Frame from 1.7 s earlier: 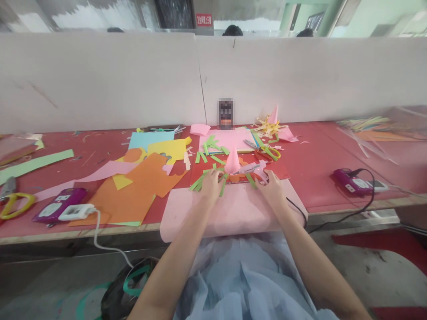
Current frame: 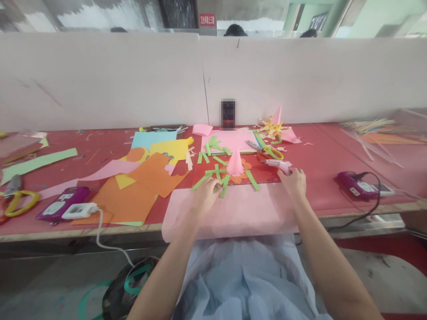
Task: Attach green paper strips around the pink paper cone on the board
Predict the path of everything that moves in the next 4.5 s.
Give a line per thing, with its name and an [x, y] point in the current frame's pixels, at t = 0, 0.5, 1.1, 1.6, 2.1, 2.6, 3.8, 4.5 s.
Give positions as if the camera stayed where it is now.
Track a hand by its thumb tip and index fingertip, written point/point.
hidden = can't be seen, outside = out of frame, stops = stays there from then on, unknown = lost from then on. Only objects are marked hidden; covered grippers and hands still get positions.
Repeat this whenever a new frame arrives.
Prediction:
green paper strip: [225, 186] [226, 184] [240, 177] [240, 183] [238, 185] stops
left hand: [219, 188]/[220, 188] [222, 194]/[221, 194] [239, 187]/[237, 189] [236, 186]/[237, 190] [234, 186]/[236, 190] [235, 187]/[236, 191] [236, 185]/[234, 187] [237, 184]/[237, 175]
right hand: [280, 170]/[285, 170] [272, 169]/[270, 166] [243, 177]/[241, 181] [242, 177]/[240, 180] [239, 176]/[238, 178] [240, 178]/[240, 177] [241, 177]/[238, 178] [256, 170]/[252, 171]

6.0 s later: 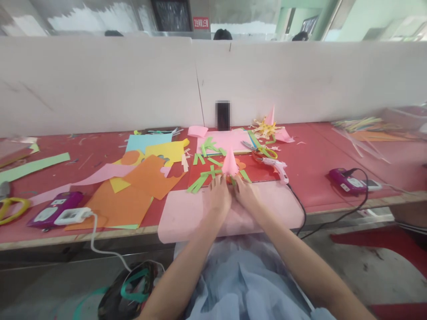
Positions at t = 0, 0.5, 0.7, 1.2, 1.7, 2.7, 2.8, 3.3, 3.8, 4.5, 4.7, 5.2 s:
green paper strip: [233, 181] [233, 183] [233, 184] [233, 185] [233, 185] [221, 172] [221, 172] [219, 174] [216, 177] stops
green paper strip: [246, 177] [246, 177] [246, 177] [246, 177] [246, 177] [246, 177] [246, 177] [246, 177] [248, 184] [248, 188] [224, 171] [219, 172]
left hand: [224, 186]/[226, 175] [227, 184]/[226, 176] [227, 184]/[227, 176] [220, 165]/[222, 159] [230, 145]/[229, 148] [231, 142]/[231, 142] [231, 144]/[231, 145] [221, 163]/[223, 163] [247, 188]/[249, 183] [242, 185]/[249, 186] [227, 171]/[232, 170] [216, 174]/[219, 169]
right hand: [237, 187]/[233, 178] [236, 188]/[228, 181] [236, 189]/[229, 182] [260, 183]/[255, 179] [259, 185]/[254, 183] [258, 185]/[252, 183] [258, 185]/[253, 183] [259, 184]/[253, 182] [279, 167]/[286, 165] [272, 172]/[282, 169] [273, 173]/[281, 171] [272, 174]/[280, 172]

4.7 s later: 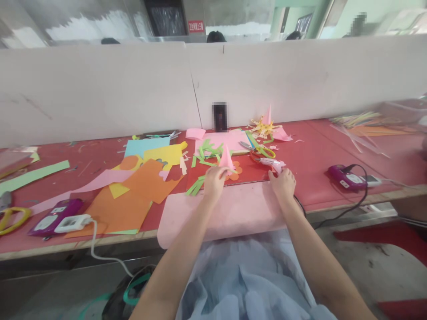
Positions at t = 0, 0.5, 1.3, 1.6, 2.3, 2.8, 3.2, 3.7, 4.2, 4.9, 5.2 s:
pink hot glue gun: [276, 164] [275, 165] [263, 163] [254, 167] [251, 167] [250, 167] [264, 162] [275, 166] stops
green paper strip: [221, 172] [217, 173] [222, 175] [224, 176] [222, 175] [221, 175] [211, 172] [206, 180] [204, 179] [225, 174] [239, 172]
left hand: [226, 172]/[230, 171] [215, 176]/[218, 171] [225, 177]/[223, 173] [227, 176]/[224, 173] [220, 174]/[224, 173] [218, 173]/[223, 173] [213, 172]/[216, 169] [211, 180]/[211, 179] [208, 179]/[209, 178] [221, 175]/[219, 171] [183, 169]/[191, 170]
right hand: [272, 172]/[280, 170] [271, 173]/[279, 171] [262, 172]/[269, 166] [257, 177]/[261, 169] [258, 177]/[257, 169] [257, 176]/[256, 168] [264, 173]/[269, 166] [273, 172]/[282, 165] [273, 174]/[273, 168] [230, 177]/[231, 178] [248, 173]/[250, 182]

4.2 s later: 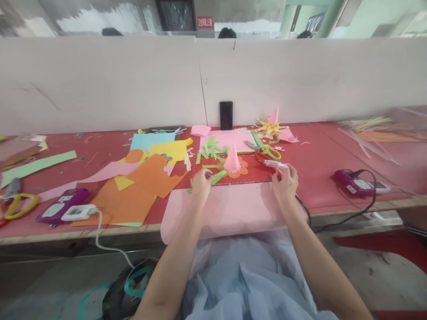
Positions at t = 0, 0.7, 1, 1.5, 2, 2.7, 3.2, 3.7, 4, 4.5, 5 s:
green paper strip: [209, 176] [232, 171] [247, 170] [234, 174] [228, 174] [236, 178] stops
left hand: [211, 176]/[212, 175] [226, 173]/[223, 169] [188, 165]/[195, 166] [228, 171]/[230, 178] [226, 173]/[226, 176] [232, 168]/[232, 169] [233, 172]/[232, 173] stops
right hand: [278, 174]/[278, 168] [235, 175]/[235, 176] [253, 172]/[254, 181] [243, 180]/[237, 177] [241, 177]/[237, 183] [240, 184]/[238, 191] stops

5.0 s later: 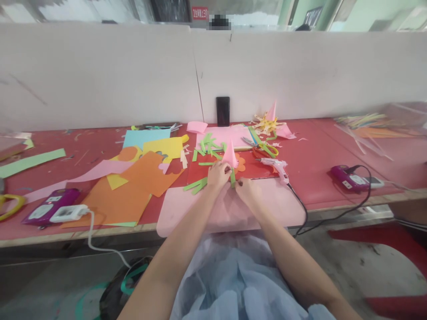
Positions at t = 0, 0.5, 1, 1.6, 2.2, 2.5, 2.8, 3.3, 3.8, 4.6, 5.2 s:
pink paper cone on orange flower base: [230, 156] [230, 156] [230, 156] [230, 156] [230, 156] [230, 156] [231, 154] [230, 150] [232, 153] [231, 145] [227, 154]
green paper strip: [216, 174] [216, 174] [216, 174] [216, 174] [216, 174] [216, 174] [219, 171] [217, 162] hidden hidden [209, 160]
green paper strip: [233, 178] [232, 178] [232, 178] [232, 177] [231, 176] [231, 176] [231, 177] [223, 173] [216, 168] [220, 159] [214, 170]
left hand: [230, 171]/[230, 171] [230, 171]/[231, 171] [228, 172]/[231, 172] [230, 178]/[232, 176] [225, 169]/[229, 169] [226, 143]/[226, 142] [236, 137]/[235, 138] [230, 130]/[232, 131] [231, 135]/[234, 134] [232, 128]/[236, 128] [217, 138]/[219, 135]
right hand: [238, 184]/[237, 188] [238, 183]/[237, 188] [238, 184]/[237, 187] [237, 184]/[237, 186] [234, 186]/[236, 188] [232, 186]/[235, 191] [254, 177]/[255, 188] [251, 180]/[253, 189] stops

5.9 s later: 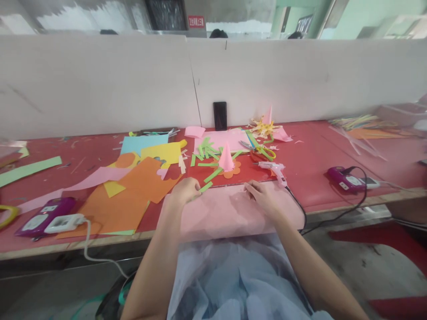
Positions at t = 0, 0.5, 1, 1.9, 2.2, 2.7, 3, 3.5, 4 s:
pink hot glue gun: [274, 168] [274, 168] [274, 168] [274, 167] [268, 160] [249, 165] [248, 164] [246, 164] [262, 159]
green paper strip: [201, 189] [228, 176] [230, 173] [215, 169] [217, 173] [220, 172] [221, 172] [221, 173] [214, 178]
green paper strip: [206, 188] [227, 184] [232, 181] stops
left hand: [199, 194]/[198, 194] [227, 176]/[227, 182] [229, 179]/[231, 176] [216, 175]/[215, 166] [217, 177]/[220, 172] [219, 179]/[226, 176] [219, 179]/[226, 175] [219, 179]/[226, 175] [207, 173]/[213, 167]
right hand: [246, 184]/[248, 194] [238, 185]/[242, 193] [257, 178]/[256, 185] [272, 173]/[280, 172] [265, 169]/[274, 165] [253, 173]/[256, 167] [252, 172]/[254, 167] [253, 172]/[253, 166] [263, 168]/[268, 164]

